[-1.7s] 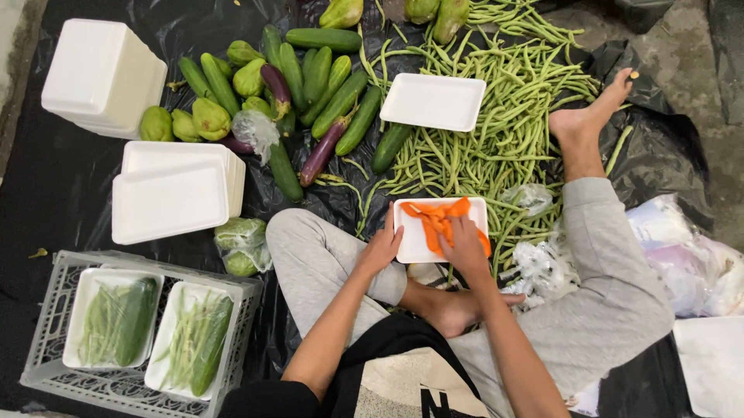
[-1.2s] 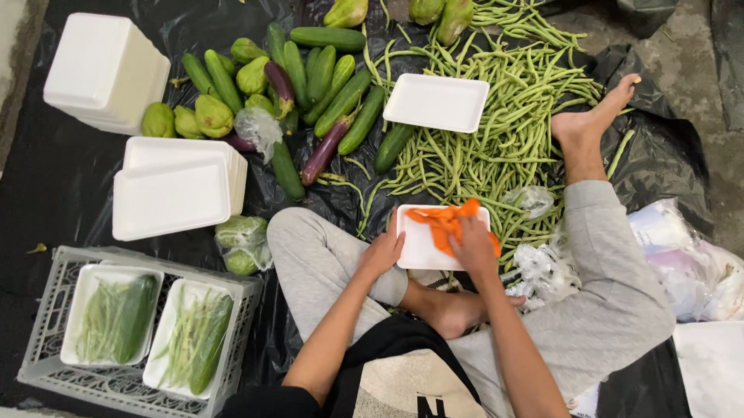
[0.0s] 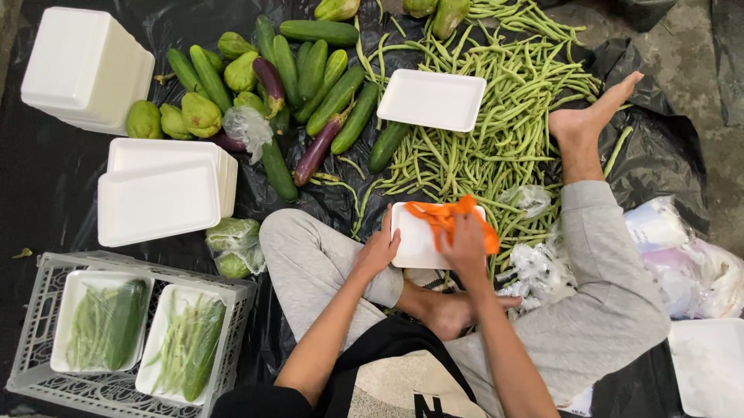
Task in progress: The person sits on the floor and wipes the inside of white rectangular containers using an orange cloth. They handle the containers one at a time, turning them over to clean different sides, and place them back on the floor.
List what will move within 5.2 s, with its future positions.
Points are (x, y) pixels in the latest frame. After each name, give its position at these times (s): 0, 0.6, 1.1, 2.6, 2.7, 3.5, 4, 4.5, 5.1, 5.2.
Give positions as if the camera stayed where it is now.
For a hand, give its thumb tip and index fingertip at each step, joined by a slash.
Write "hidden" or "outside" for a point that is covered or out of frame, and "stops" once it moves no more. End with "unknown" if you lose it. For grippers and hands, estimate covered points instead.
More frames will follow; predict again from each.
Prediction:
orange cloth: (452, 222) (444, 234) (423, 237) (448, 217) (428, 214) (435, 207) (463, 211) (420, 213) (422, 214) (414, 216)
left hand: (395, 232)/(389, 207) (397, 236)/(390, 207) (391, 236)/(389, 205) (393, 226)/(389, 207) (391, 227)/(388, 208) (386, 219)/(383, 202) (388, 223)/(385, 203) (387, 227)/(381, 208) stops
right hand: (438, 229)/(449, 216) (435, 247)/(427, 237) (405, 254)/(402, 244) (433, 221)/(436, 209) (412, 225)/(415, 212) (419, 218)/(426, 201) (455, 220)/(453, 209) (409, 224)/(404, 212) (405, 225)/(407, 224) (397, 231)/(398, 226)

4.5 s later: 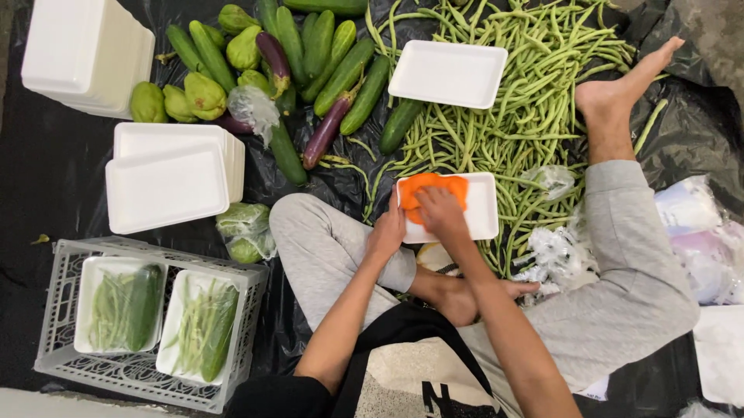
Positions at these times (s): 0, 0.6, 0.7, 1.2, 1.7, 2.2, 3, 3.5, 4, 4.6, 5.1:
orange cloth: (432, 194) (435, 195) (427, 197) (485, 216) (431, 202) (430, 205) (426, 199) (480, 189) (476, 223) (470, 206) (448, 211)
right hand: (421, 205)/(416, 193) (417, 206)/(420, 206) (409, 213)/(410, 208) (475, 228)/(470, 218) (414, 218)/(408, 206) (412, 223)/(410, 214) (409, 211)/(408, 201) (467, 197)/(469, 186) (478, 240)/(466, 210) (476, 204)/(473, 184) (436, 209)/(445, 200)

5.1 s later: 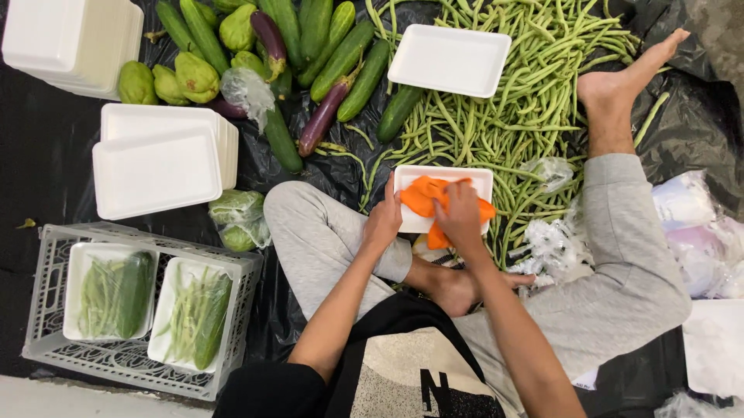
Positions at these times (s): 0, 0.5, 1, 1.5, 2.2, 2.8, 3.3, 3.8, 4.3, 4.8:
white foam tray: (443, 200) (443, 198) (441, 199) (442, 199) (440, 200) (446, 198) (440, 204) (410, 181) (421, 193) (413, 207)
orange cloth: (445, 203) (447, 188) (430, 187) (425, 208) (434, 187) (467, 217) (458, 222) (471, 217) (431, 205) (404, 195)
left hand: (397, 197)/(392, 174) (399, 197)/(392, 176) (395, 194)/(392, 177) (394, 198)/(393, 178) (395, 198)/(391, 177) (400, 196)/(398, 178) (405, 206)/(399, 200) (392, 211)/(373, 194) (404, 222)/(404, 192) (374, 199)/(384, 195)
right hand: (433, 201)/(442, 192) (441, 195)/(441, 175) (427, 181)/(436, 171) (410, 211)/(412, 198) (433, 196)/(435, 179) (461, 224)/(457, 206) (451, 247)/(466, 210) (498, 225)/(500, 227) (431, 236)/(425, 232) (397, 217)/(399, 185)

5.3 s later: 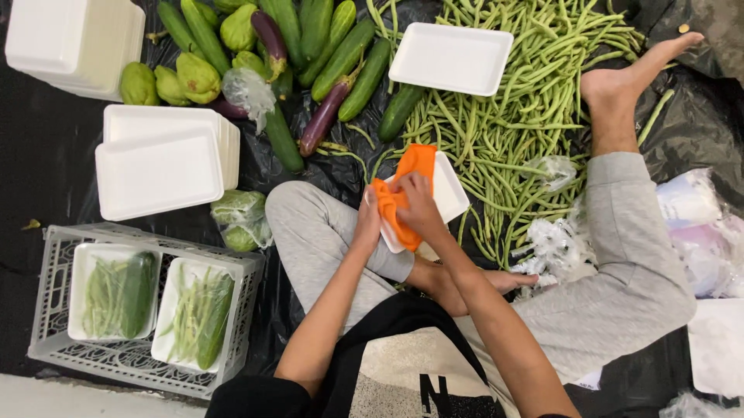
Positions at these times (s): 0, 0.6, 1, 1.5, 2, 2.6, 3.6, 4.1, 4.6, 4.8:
orange cloth: (406, 193) (417, 190) (408, 190) (439, 186) (431, 186) (401, 197) (407, 199) (463, 190) (413, 189) (410, 206)
left hand: (371, 183)/(377, 180) (369, 187)/(384, 181) (368, 183)/(378, 182) (377, 176)/(380, 180) (378, 177)/(390, 177) (374, 177)/(392, 180) stops
right hand: (401, 209)/(393, 192) (400, 199)/(402, 182) (391, 200)/(398, 180) (421, 187)/(429, 174) (416, 194)/(418, 177) (384, 212)/(386, 193) (389, 220)/(390, 202) (447, 194)/(454, 179) (397, 210)/(398, 192) (398, 235)/(395, 218)

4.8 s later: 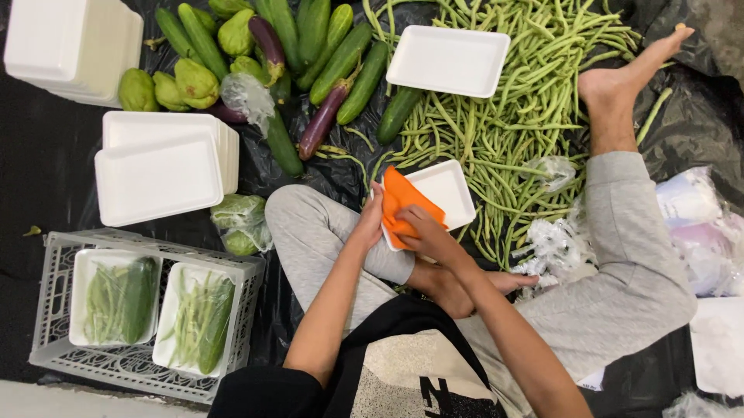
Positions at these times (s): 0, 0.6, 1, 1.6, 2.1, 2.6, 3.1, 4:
white foam tray: (424, 204) (426, 203) (424, 204) (428, 206) (430, 203) (430, 200) (430, 195) (422, 188)
orange cloth: (408, 207) (463, 189) (414, 185) (470, 205) (476, 206) (413, 215) (407, 178) (472, 195)
left hand: (377, 177)/(395, 180) (381, 177)/(395, 181) (375, 177)/(394, 178) (382, 178)/(392, 182) (397, 193)/(382, 187) (389, 188)/(379, 185) (382, 180)/(381, 182) (389, 184)/(379, 172)
right hand: (397, 235)/(393, 218) (446, 192)/(451, 178) (396, 207)/(399, 191) (456, 224)/(459, 212) (465, 206)/(474, 202) (400, 246)/(398, 228) (395, 199)/(393, 183) (458, 199)/(464, 189)

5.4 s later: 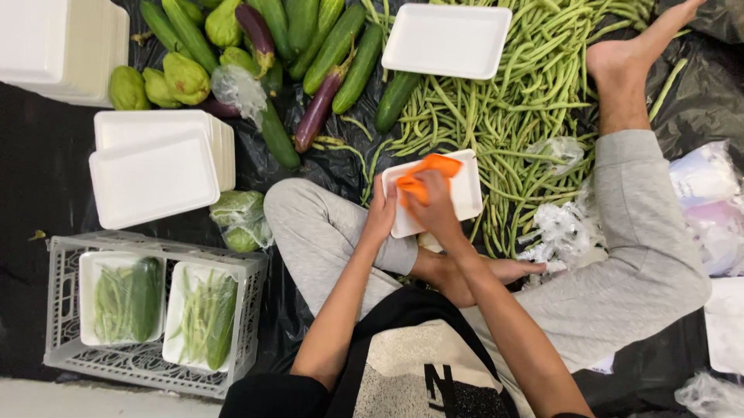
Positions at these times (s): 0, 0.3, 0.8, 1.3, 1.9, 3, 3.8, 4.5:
orange cloth: (425, 179) (424, 180) (466, 169) (413, 180) (428, 220) (446, 186) (475, 181) (473, 218)
right hand: (408, 197)/(413, 179) (411, 203)/(406, 185) (453, 187)/(459, 171) (396, 207)/(395, 189) (416, 239)/(414, 225) (422, 186)/(429, 172) (459, 182)/(467, 165) (456, 216)/(466, 204)

